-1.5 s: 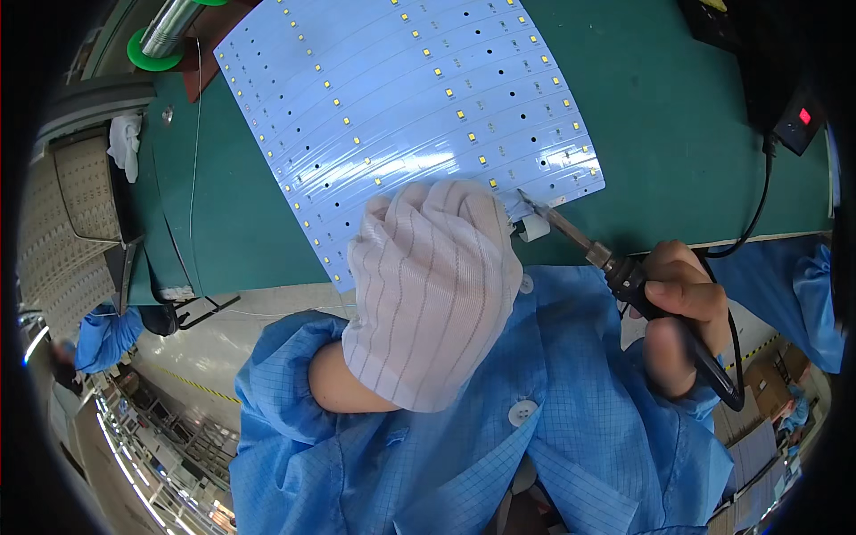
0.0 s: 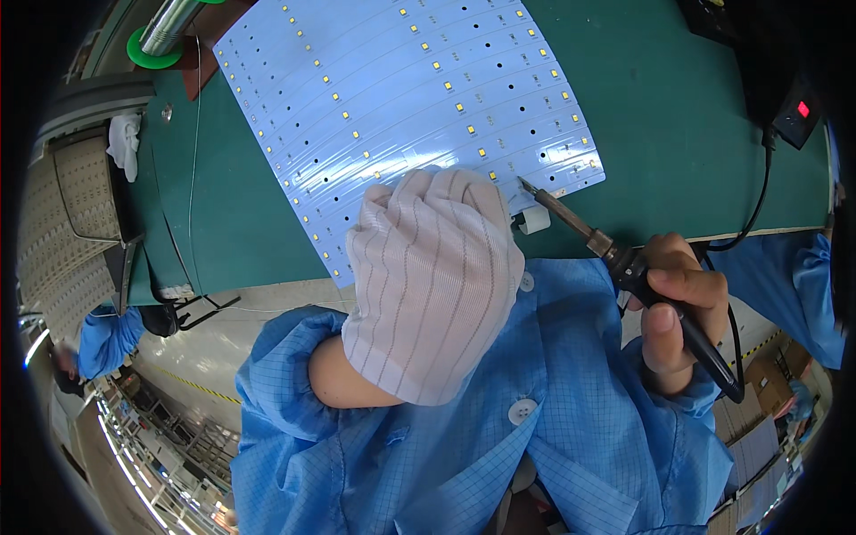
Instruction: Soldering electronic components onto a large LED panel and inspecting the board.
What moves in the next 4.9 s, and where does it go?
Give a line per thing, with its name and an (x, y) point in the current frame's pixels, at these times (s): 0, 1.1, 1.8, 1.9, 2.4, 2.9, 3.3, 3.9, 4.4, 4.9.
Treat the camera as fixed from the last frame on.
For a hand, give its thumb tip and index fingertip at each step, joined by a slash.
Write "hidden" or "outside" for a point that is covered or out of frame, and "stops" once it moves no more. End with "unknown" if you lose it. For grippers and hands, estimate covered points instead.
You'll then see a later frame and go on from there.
large LED circuit panel: (401, 110) (401, 110) (406, 95) (407, 100) (437, 62) (506, 109) (552, 185) (474, 153) (347, 13) (110, 147)
white tape strip: (534, 219) (534, 219) (553, 219) (564, 222) hidden hidden hidden hidden hidden hidden
thin solder wire: (191, 221) (161, 174) (126, 249) stops
left hand: (480, 235)/(466, 188) (369, 314)/(361, 288) (225, 100)/(247, 108) (233, 96)/(267, 109) (185, 181)/(175, 127) (233, 288)/(165, 265) (170, 360)/(109, 343) unknown

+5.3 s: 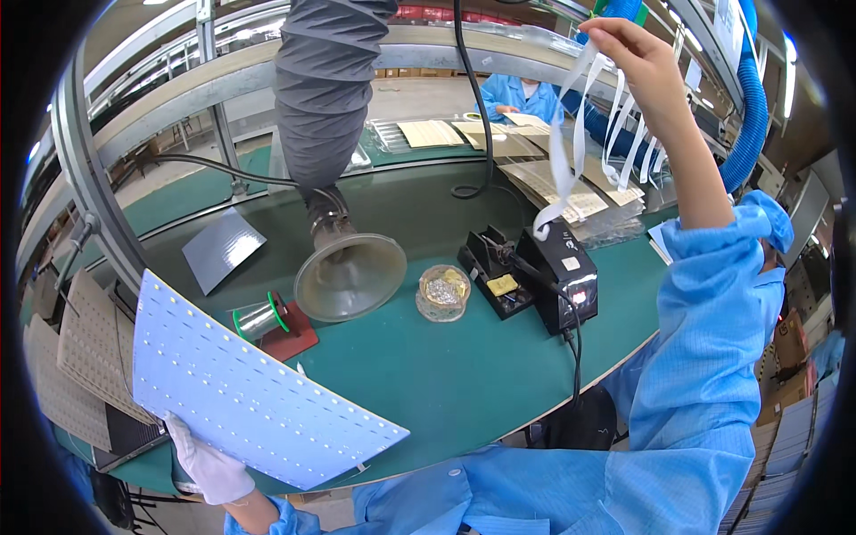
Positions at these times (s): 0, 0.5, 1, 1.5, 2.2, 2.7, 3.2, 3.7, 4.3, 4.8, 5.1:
large LED circuit panel: (247, 399) (274, 392) (286, 392) (338, 382) (400, 428) (377, 453) (363, 448) (347, 442) (331, 432) (366, 442) (397, 413)
white tape strip: (558, 140) (579, 113) (531, 111) (554, 134) stops
left hand: (201, 424)/(171, 397) (191, 415)/(188, 391) (199, 411)/(197, 386) (239, 410)/(243, 397) (324, 411)/(316, 398) (312, 439)/(304, 413) (275, 417)/(292, 410) (260, 407)/(279, 401) (257, 414)/(282, 395) (256, 402)/(272, 385) (306, 437)/(285, 396)
right hand: (596, 39)/(586, 30) (567, 35)/(565, 31) (566, 44)/(573, 46) (566, 124)/(581, 81) (506, 391)/(501, 381) (483, 418)/(483, 405) (484, 411)/(490, 396) (477, 410)/(477, 393) (474, 406)/(470, 393) (495, 387)/(487, 374) (522, 377)/(514, 365)

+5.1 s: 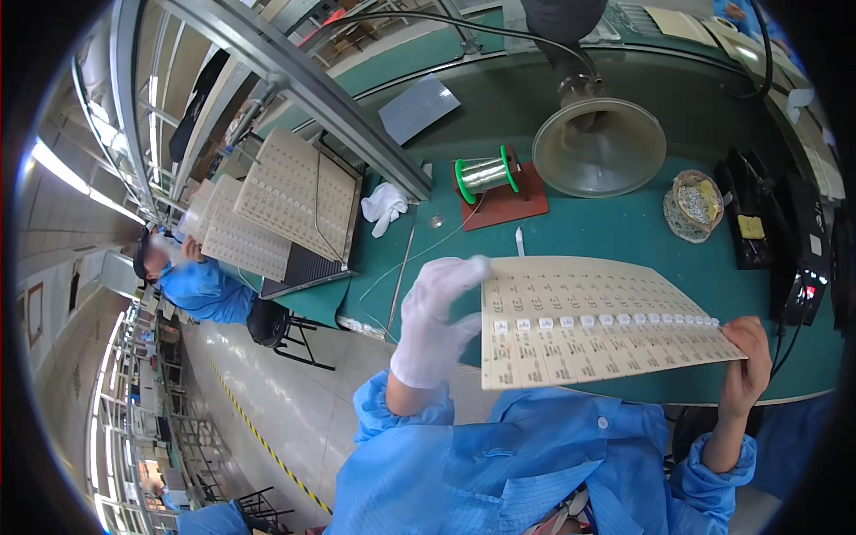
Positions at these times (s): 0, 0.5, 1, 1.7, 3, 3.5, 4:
large LED circuit panel: (595, 321) (630, 336) (642, 339) (640, 339) (624, 354) stops
black-handled soldering iron: (782, 225) (782, 225) (782, 225) (782, 225) (809, 243) (643, 381) (635, 379)
left hand: (491, 311)/(486, 261) (538, 353)/(556, 325) (547, 365)/(577, 346) (539, 361)/(580, 343) (578, 345)/(573, 340) stops
right hand: (726, 352)/(727, 333) (739, 337)/(740, 325) (744, 333)/(743, 320) (746, 332)/(745, 318) (824, 266)/(818, 246) (653, 416)/(653, 397) (640, 410)/(641, 395)

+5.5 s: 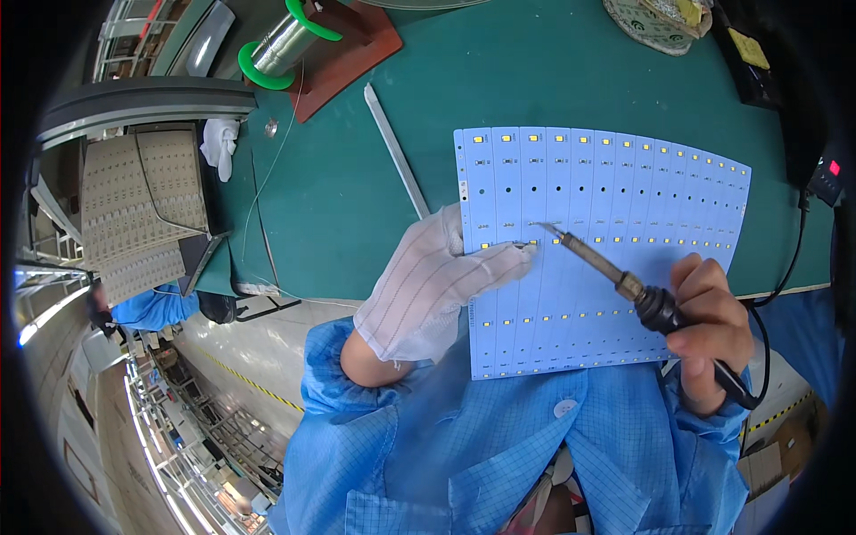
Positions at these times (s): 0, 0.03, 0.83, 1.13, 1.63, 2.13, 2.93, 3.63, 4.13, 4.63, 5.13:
black-handled soldering iron: (655, 308) (654, 312) (644, 309) (643, 309) (668, 310) (654, 310) (646, 303) (699, 290) (668, 318) (662, 310) (661, 311)
left hand: (523, 254)/(525, 235) (522, 253)/(526, 233) (527, 252)/(526, 233) (523, 248)/(522, 235) (524, 247)/(524, 229) (526, 248)/(524, 229) (522, 257)/(521, 235) (539, 279)/(537, 255) (537, 259)/(543, 246) (521, 286)/(537, 249) (523, 283)/(538, 251)
right hand: (678, 370)/(669, 343) (673, 373)/(664, 350) (651, 361)/(646, 355) (646, 365)/(645, 354) (679, 377)/(673, 357) (661, 367)/(659, 351) (650, 359)/(648, 348) (715, 368)/(705, 329) (676, 369)/(669, 356) (662, 361)/(661, 351) (658, 367)/(658, 354)

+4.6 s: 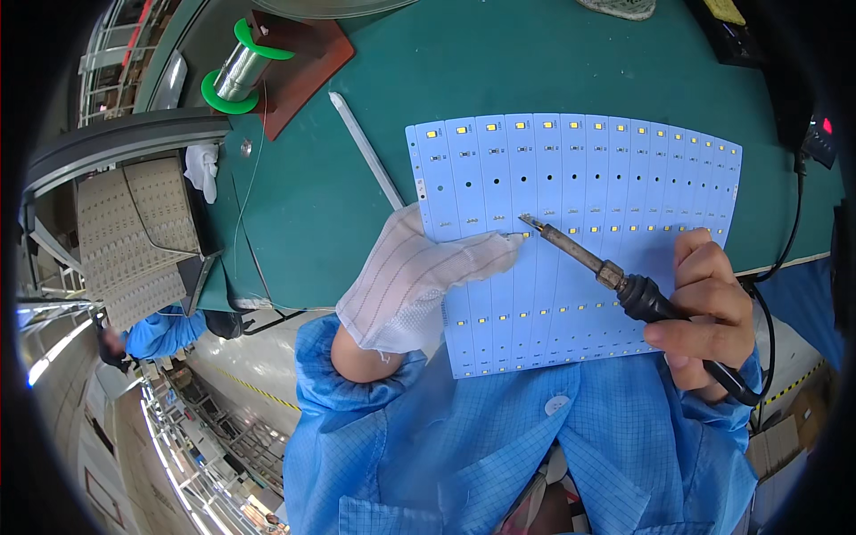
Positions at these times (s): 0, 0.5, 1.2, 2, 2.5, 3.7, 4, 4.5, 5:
large LED circuit panel: (571, 241) (571, 240) (571, 241) (541, 338) (554, 272) (541, 309) (525, 311) (522, 312) (569, 363)
black-handled soldering iron: (641, 297) (640, 297) (730, 265) (788, 185) (774, 196) (748, 216) (741, 218) (745, 228) (738, 224)
left hand: (493, 281)/(507, 241) (494, 277)/(507, 243) (491, 271)/(500, 242) (421, 371)/(418, 294) (405, 294)/(397, 224) (366, 281)/(358, 232) (359, 277)/(344, 237) (330, 465)/(169, 392) (435, 427)/(537, 398)
right hand: (652, 348)/(645, 340) (647, 356)/(643, 344) (746, 357)/(737, 320) (793, 272)/(790, 223) (741, 301)/(755, 238) (711, 272)/(738, 280) (699, 276)/(730, 289) (697, 286)/(731, 304) (692, 286)/(726, 299)

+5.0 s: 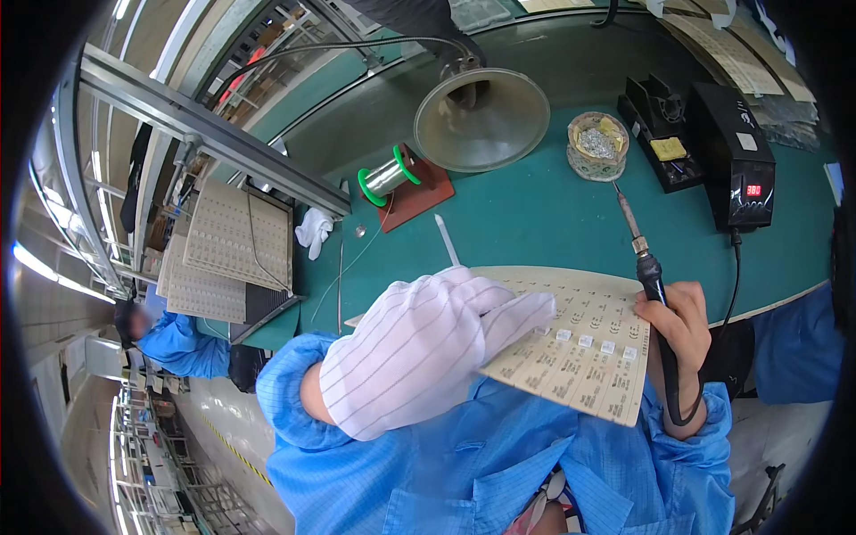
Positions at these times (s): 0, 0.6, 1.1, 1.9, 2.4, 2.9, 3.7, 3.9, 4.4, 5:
large LED circuit panel: (555, 334) (600, 294) (530, 322) (531, 321) (531, 318) (526, 315) (525, 310) (534, 312) (537, 312) (530, 314)
black-handled soldering iron: (649, 272) (727, 274) (630, 340) (625, 341) (624, 340) (649, 322) (680, 272) (630, 337) (627, 333) (636, 326)
left hand: (487, 357)/(537, 309) (509, 304)/(542, 273) (542, 295)/(552, 289) (514, 288)/(541, 293) (514, 288)/(540, 293) (518, 287)/(542, 289) (513, 283)/(542, 284) (516, 280)/(544, 286) (524, 284)/(548, 287) (520, 286)/(542, 289)
right hand: (636, 321)/(642, 305) (737, 364)/(723, 313) (646, 367)/(643, 349) (635, 369)/(629, 355) (634, 371)/(628, 357) (666, 361)/(664, 338) (705, 286)/(688, 279) (647, 363)/(649, 344) (636, 360)/(635, 343) (651, 359)/(651, 334)

